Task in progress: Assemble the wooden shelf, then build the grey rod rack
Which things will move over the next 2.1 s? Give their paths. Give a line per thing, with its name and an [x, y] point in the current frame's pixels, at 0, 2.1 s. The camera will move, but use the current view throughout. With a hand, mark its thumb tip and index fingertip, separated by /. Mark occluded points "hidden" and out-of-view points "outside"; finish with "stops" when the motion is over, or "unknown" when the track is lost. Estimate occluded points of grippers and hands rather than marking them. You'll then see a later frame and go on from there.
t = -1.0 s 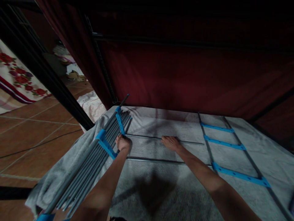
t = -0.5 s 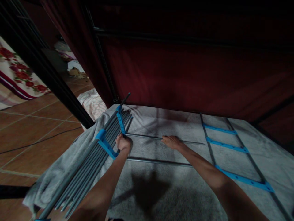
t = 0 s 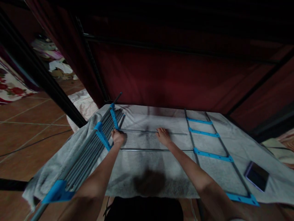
left hand: [124, 133]/[121, 131] [112, 145]/[109, 149]
right hand: [156, 135]/[156, 132] [199, 160]/[197, 154]

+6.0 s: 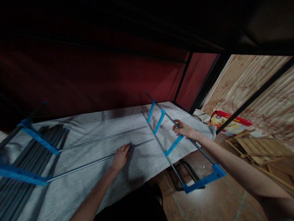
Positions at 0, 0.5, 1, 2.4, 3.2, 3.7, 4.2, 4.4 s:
grey rack side frame with blue brackets: [159, 123] [156, 125] [156, 127] [154, 123] [157, 126] [160, 127] [156, 128] [158, 128]
left hand: [128, 152]/[130, 147] [126, 151]/[131, 146] [127, 150]/[131, 146] [155, 139]/[155, 138] [153, 138]/[155, 137] [143, 144]/[143, 145] stops
right hand: [173, 130]/[172, 122] [168, 130]/[167, 128] [168, 133]/[168, 130] [177, 155]/[172, 140] [153, 133]/[151, 135] [153, 138]/[152, 136] stops

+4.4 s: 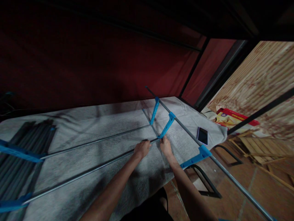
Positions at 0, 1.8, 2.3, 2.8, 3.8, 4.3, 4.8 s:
grey metal rod: [102, 139] [103, 137] [103, 138] [102, 138] [112, 134] stops
grey metal rod: [106, 163] [118, 157] stops
left hand: [150, 145]/[151, 145] [133, 129]/[136, 127] [133, 131]/[136, 129] [131, 134]/[131, 128] [90, 174]/[94, 171] [93, 169]/[98, 165] [99, 169]/[101, 164]
right hand: [161, 140]/[159, 137] [152, 124]/[150, 121] [151, 128]/[149, 122] [159, 125]/[159, 125] [162, 137]/[161, 137] stops

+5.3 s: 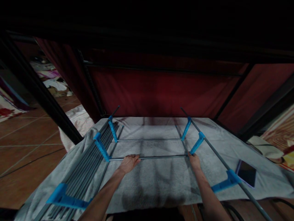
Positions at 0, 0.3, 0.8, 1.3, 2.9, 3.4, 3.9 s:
left hand: [139, 159]/[139, 159] [140, 159]/[140, 159] [140, 157]/[141, 156] [140, 155]/[140, 155] [145, 156]/[144, 156] stops

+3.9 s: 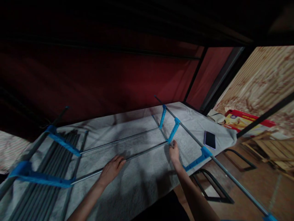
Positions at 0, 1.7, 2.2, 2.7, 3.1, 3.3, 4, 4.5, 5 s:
grey rack side frame with blue brackets: [45, 179] [45, 179] [45, 179] [47, 178] [50, 174] [52, 174] [52, 177] [52, 177] [50, 180]
left hand: [124, 161]/[125, 160] [119, 142]/[121, 141] [96, 170]/[98, 165] [70, 183]/[71, 182] [70, 180]/[71, 182] [74, 179]/[75, 181] [74, 183]/[75, 182] [73, 183]/[75, 182] [73, 191]/[70, 187]
right hand: [171, 148]/[171, 140] [161, 133]/[161, 127] [161, 143]/[161, 136] [168, 144]/[168, 140] [168, 142]/[168, 139] [170, 142]/[170, 139] [169, 143]/[170, 141] [169, 145]/[169, 141] [168, 149]/[170, 142]

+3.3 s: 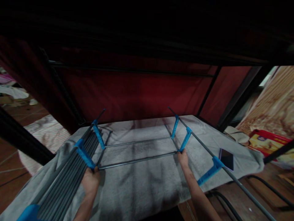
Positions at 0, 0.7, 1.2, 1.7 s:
left hand: [97, 167]/[97, 169] [96, 171]/[97, 171] [95, 171]/[96, 171] [95, 177]/[92, 174]
right hand: [180, 153]/[181, 150] [179, 154]/[181, 151] [178, 155]/[180, 152] [178, 159]/[180, 153]

